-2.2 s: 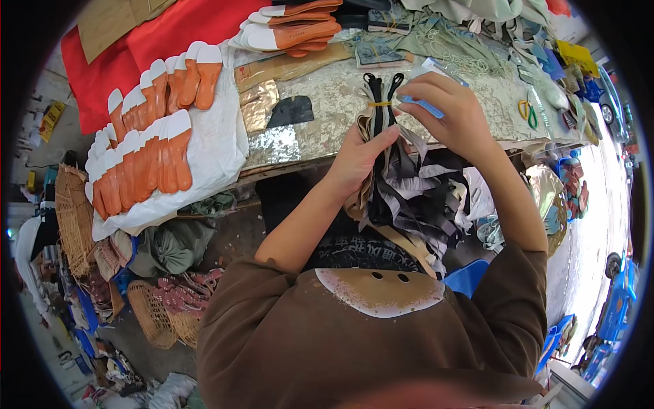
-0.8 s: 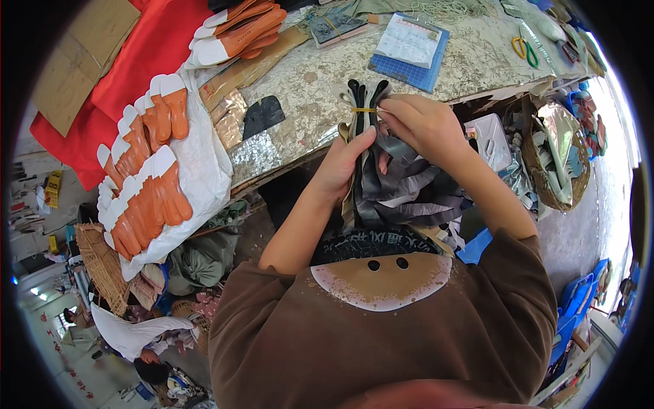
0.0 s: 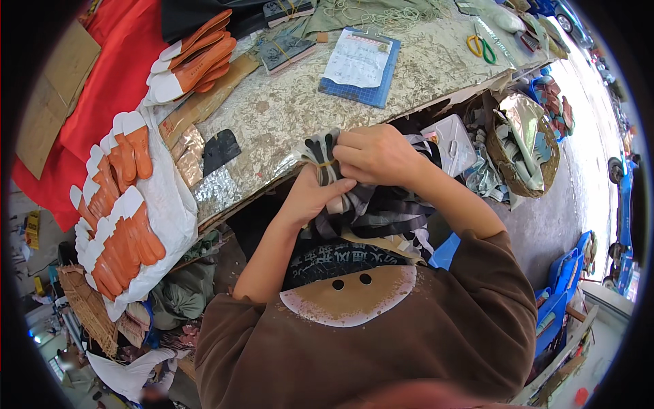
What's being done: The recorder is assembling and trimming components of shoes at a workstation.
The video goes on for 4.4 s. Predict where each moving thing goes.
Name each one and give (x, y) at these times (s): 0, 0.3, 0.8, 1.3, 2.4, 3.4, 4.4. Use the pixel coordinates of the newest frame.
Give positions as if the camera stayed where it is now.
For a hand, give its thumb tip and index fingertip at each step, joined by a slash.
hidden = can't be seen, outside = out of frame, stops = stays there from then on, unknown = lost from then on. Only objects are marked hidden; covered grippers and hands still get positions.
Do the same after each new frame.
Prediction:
bundle of black, grey and cream straps: (353, 199) (359, 198) (365, 205) (362, 218) (364, 203) (365, 200) (341, 170)
yellow rubber band: (325, 164) (337, 163) (346, 177) (351, 203) (354, 166) (349, 162) hidden
left hand: (352, 180)/(348, 164) (357, 186)/(357, 173) (351, 211)/(355, 204) (339, 234)/(348, 228) (353, 200)/(359, 192) (365, 194)/(367, 191) (321, 144)/(318, 138)
right hand: (348, 164)/(354, 158) (356, 148)/(352, 138) (371, 164)/(366, 156) (380, 190)/(379, 188) (377, 150)/(397, 147) (381, 162)/(358, 149) (427, 14)/(428, 10)

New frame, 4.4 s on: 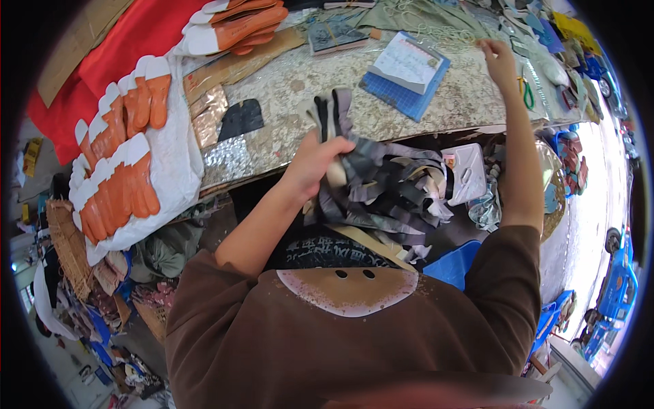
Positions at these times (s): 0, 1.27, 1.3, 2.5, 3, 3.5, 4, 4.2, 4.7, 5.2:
bundle of black, grey and cream straps: (363, 174) (354, 192) (355, 193) (362, 194) (362, 192) (362, 193) (365, 198) (364, 197) (373, 201) (374, 205)
left hand: (350, 142)/(348, 136) (344, 127)/(355, 142) (343, 126)/(358, 143) (360, 152)/(368, 152) (353, 151)/(367, 155) (371, 163)/(370, 154) (372, 173)/(365, 164) (364, 169)/(362, 160) (368, 166)/(365, 158) (368, 173)/(368, 165)
right hand: (482, 43)/(483, 40) (364, 162)/(377, 155) (360, 163)/(373, 157) (372, 160)/(368, 162) (387, 159)/(371, 163) (376, 161)/(384, 165) (363, 167)/(370, 164) stops

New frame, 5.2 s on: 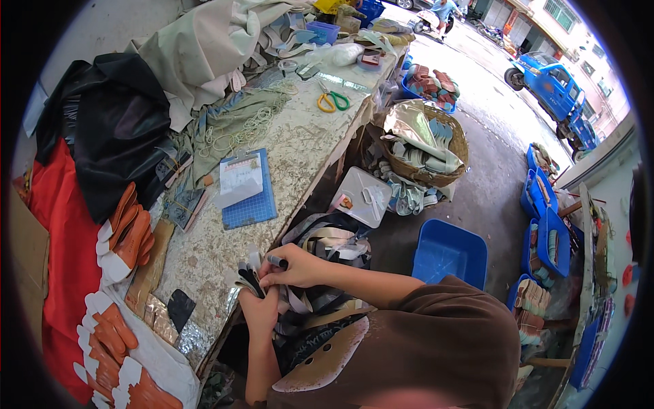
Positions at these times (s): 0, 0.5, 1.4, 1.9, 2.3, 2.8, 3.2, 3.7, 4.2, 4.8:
right hand: (264, 284)/(266, 279) (268, 284)/(271, 276) (265, 284)/(267, 278) (264, 284)/(268, 276) (267, 282)/(271, 277) (265, 271)/(265, 266) (267, 278)/(270, 274) (265, 276)/(268, 274) (266, 273)/(268, 273) (268, 256)/(273, 249)

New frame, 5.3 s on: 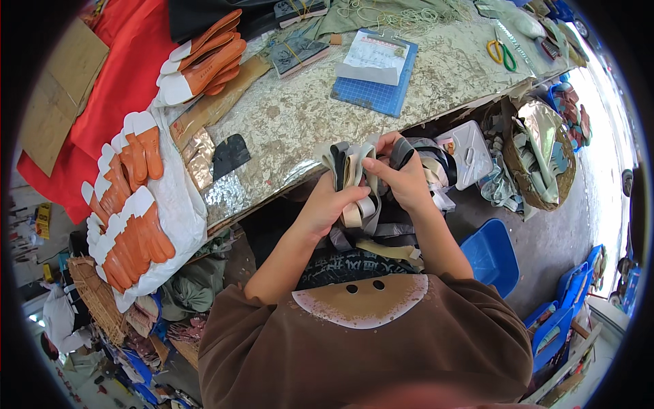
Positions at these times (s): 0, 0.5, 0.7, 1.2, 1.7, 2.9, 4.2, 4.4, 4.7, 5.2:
bundle of black, grey and cream straps: (366, 202) (362, 199) (359, 199) (358, 201) (360, 202) (359, 202) (359, 198) (360, 195) (361, 194) (361, 182)
left hand: (366, 188)/(364, 173) (356, 162)/(365, 164) (353, 162)/(358, 170) (348, 160)/(353, 180) (353, 164)/(360, 174) (352, 167)/(361, 172) (318, 143)/(326, 168) (322, 143)/(330, 168) (340, 153)/(351, 154) (327, 150)/(335, 153)
right hand: (365, 162)/(378, 149) (365, 155)/(373, 148) (363, 155)/(370, 148) (362, 158)/(369, 152) (363, 160)/(366, 160) (363, 167)/(367, 159) (380, 162)/(371, 165) (380, 162)/(371, 165) (370, 172)/(365, 170) (391, 98)/(395, 87)

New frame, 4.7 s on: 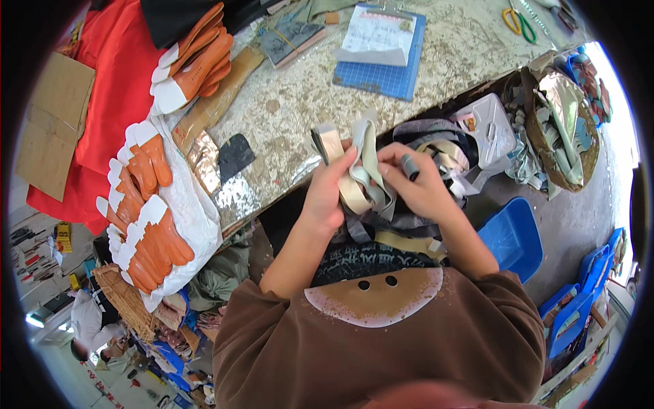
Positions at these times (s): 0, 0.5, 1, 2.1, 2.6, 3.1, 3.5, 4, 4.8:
bundle of black, grey and cream straps: (374, 192) (373, 180) (384, 176) (371, 178) (391, 190) (392, 198) (393, 195) (393, 193) (379, 157)
left hand: (348, 148)/(361, 148) (334, 146)/(343, 148) (334, 141)/(348, 148) (356, 144)/(357, 138) (388, 164)/(381, 159) (396, 176)/(389, 155) (384, 158)/(388, 158) (382, 162)/(381, 169) (366, 94)/(360, 80)
right hand: (382, 169)/(377, 166) (401, 82)/(405, 69) (406, 32)/(414, 29) (368, 135)/(370, 132) (382, 155)/(391, 151) (389, 162)/(409, 159) (406, 142)/(418, 139) (399, 152)/(414, 151) (394, 133)/(393, 112)

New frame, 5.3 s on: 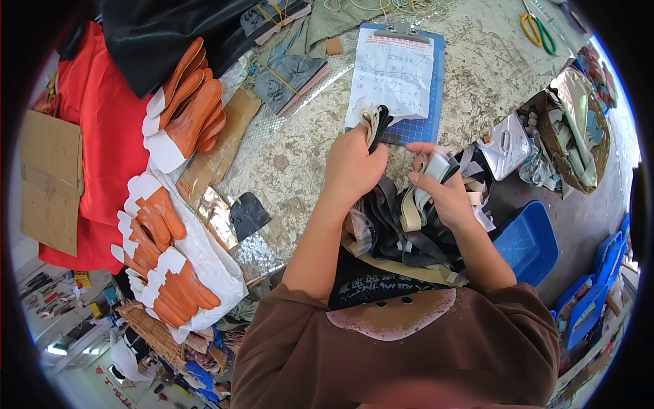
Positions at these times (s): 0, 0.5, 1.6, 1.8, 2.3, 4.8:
bundle of black, grey and cream straps: (399, 210) (396, 212) (395, 210) (397, 209) (398, 210) (499, 239)
left hand: (380, 145)/(373, 139) (378, 144)/(372, 141) (379, 146)/(368, 144) (380, 145)/(369, 144) (381, 143)/(370, 141) (134, 119)/(148, 127)
right hand: (412, 178)/(411, 152) (410, 177)/(413, 169) (407, 177)/(412, 172) (408, 177)/(413, 172) (411, 170)/(415, 162) (595, 362)/(596, 357)

